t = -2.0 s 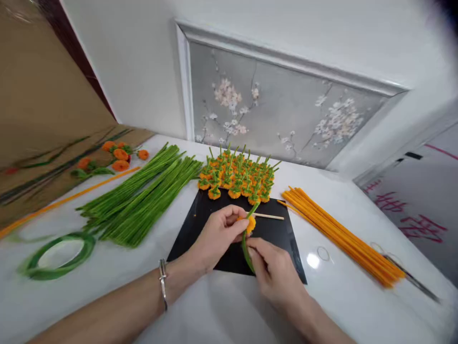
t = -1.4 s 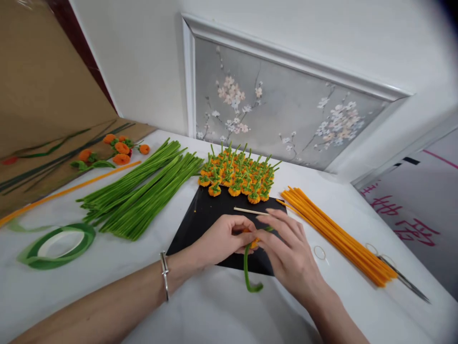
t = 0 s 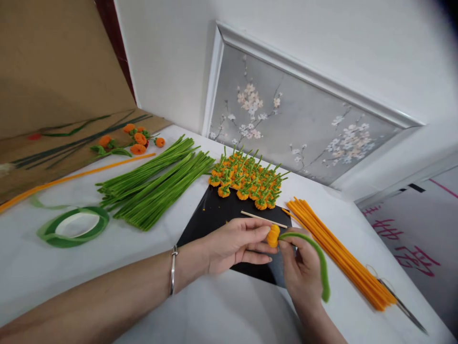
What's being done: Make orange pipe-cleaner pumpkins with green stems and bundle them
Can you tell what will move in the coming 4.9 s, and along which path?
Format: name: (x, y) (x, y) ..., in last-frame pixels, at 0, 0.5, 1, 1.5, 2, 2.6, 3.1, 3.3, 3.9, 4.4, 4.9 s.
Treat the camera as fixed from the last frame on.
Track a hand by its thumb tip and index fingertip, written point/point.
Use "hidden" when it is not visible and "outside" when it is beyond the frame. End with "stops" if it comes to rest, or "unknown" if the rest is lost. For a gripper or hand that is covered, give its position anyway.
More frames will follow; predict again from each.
orange pipe-cleaner pumpkin with green stem: (273, 236) (274, 240) (272, 233) (270, 238) (271, 240) (271, 235) (264, 241) (262, 243) (263, 242) (272, 234) (271, 238)
left hand: (273, 229)/(276, 229) (273, 246)/(286, 233) (273, 239)/(278, 229) (267, 243)/(278, 236) (273, 250)/(277, 235) (272, 237)/(280, 232) (262, 240)/(266, 241) (259, 241)/(265, 247) (263, 245)/(272, 243) (269, 245)/(280, 231) (273, 248)/(275, 238)
right hand: (283, 239)/(279, 244) (276, 240)/(276, 245) (280, 233)/(278, 233) (278, 244)/(272, 233) (277, 247)/(269, 230) (275, 241)/(273, 228) (270, 242)/(269, 230) (269, 244)/(266, 231) (271, 244)/(266, 233) (282, 236)/(280, 227) (281, 244)/(275, 243)

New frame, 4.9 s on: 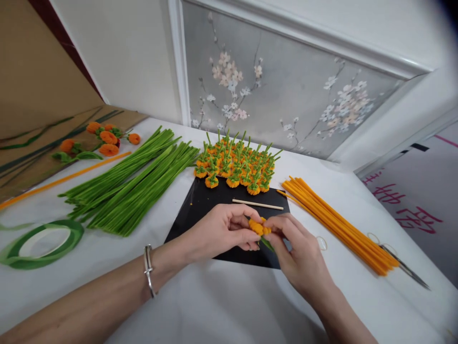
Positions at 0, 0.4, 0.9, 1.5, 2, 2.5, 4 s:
left hand: (262, 238)/(264, 227) (263, 243)/(259, 242) (264, 241)/(267, 233) (263, 240)/(266, 234) (257, 228)/(267, 230) (262, 229)/(264, 220) (263, 222)/(266, 212)
right hand: (271, 232)/(265, 232) (268, 240)/(260, 242) (275, 238)/(264, 235) (276, 237)/(267, 238) (271, 237)/(264, 236) (271, 239)/(262, 245) (276, 219)/(265, 217)

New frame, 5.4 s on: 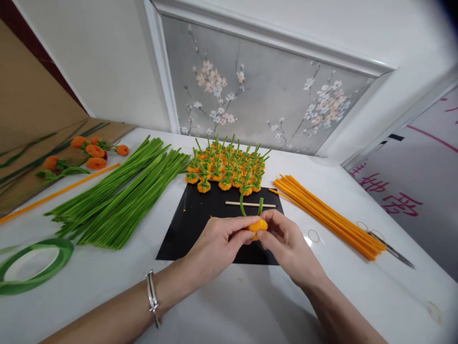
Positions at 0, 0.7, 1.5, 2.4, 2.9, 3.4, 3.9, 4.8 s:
orange pipe-cleaner pumpkin with green stem: (258, 227) (256, 228) (257, 225) (248, 226) (245, 225) (244, 220) (246, 227) (247, 227)
left hand: (251, 233)/(265, 228) (258, 231)/(261, 223) (251, 229)/(256, 219) (250, 227)/(260, 221) (245, 225)/(252, 213) (247, 220)/(252, 208) (249, 229)/(251, 218) (252, 217)/(250, 225)
right hand: (256, 230)/(259, 227) (262, 222)/(258, 220) (268, 214)/(261, 222) (256, 227)/(249, 223) (255, 223)/(254, 225) (274, 216)/(271, 201) (268, 221)/(261, 226) (262, 226)/(254, 226)

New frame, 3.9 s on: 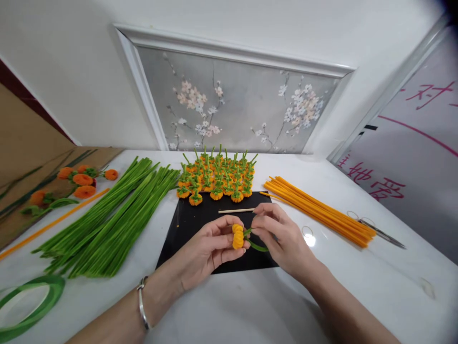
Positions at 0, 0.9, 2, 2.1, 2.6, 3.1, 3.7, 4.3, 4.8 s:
orange pipe-cleaner pumpkin with green stem: (238, 236) (239, 236) (232, 233) (232, 231) (237, 228) (240, 228) (242, 227) (242, 231) (246, 248)
left hand: (240, 238)/(241, 226) (243, 225)/(242, 233) (240, 235)/(246, 219) (239, 235)/(244, 215) (240, 235)/(246, 221) (239, 234)/(245, 234) (240, 231)/(249, 233) (244, 242)/(252, 241) (247, 249)/(247, 248)
right hand: (259, 227)/(252, 233) (253, 233)/(246, 234) (247, 242)/(246, 223) (250, 237)/(243, 234) (258, 231)/(248, 233) (253, 240)/(249, 247) (243, 234)/(245, 234) (248, 233)/(243, 234) (256, 243)/(242, 248)

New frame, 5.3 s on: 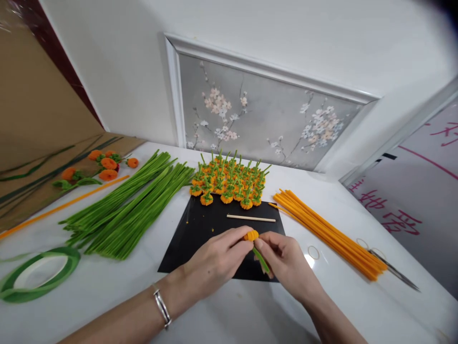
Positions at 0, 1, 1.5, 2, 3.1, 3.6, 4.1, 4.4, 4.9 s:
orange pipe-cleaner pumpkin with green stem: (251, 236) (253, 246) (254, 236) (254, 240) (255, 235) (253, 240) (253, 243) (252, 235) (253, 248)
left hand: (248, 250)/(259, 255) (259, 250)/(253, 238) (259, 243)/(257, 219) (258, 246)/(254, 243) (250, 237)/(257, 238) (257, 241)/(256, 239) (256, 240)/(257, 240) (248, 240)/(259, 239) (257, 244)/(260, 244)
right hand: (254, 238)/(258, 257) (264, 242)/(254, 250) (266, 234)/(258, 232) (261, 240)/(253, 240) (260, 236)/(258, 247) (256, 237)/(254, 239) (261, 240)/(259, 242) (255, 240)/(257, 255) (262, 240)/(260, 250)

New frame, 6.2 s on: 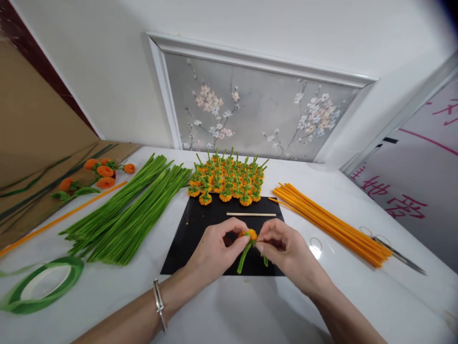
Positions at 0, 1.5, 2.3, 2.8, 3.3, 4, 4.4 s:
orange pipe-cleaner pumpkin with green stem: (250, 236) (253, 240) (251, 246) (246, 264) (252, 237) stops
left hand: (248, 237)/(251, 240) (249, 240)/(251, 245) (255, 243)/(249, 246) (255, 252)/(250, 253) (248, 242)/(254, 247) (254, 231)/(252, 234) (252, 239)/(255, 240)
right hand: (257, 242)/(263, 240) (253, 241)/(264, 240) (257, 247)/(258, 252) (262, 252)/(251, 263) (253, 242)/(254, 255) (266, 232)/(260, 240) (258, 235)/(259, 246)

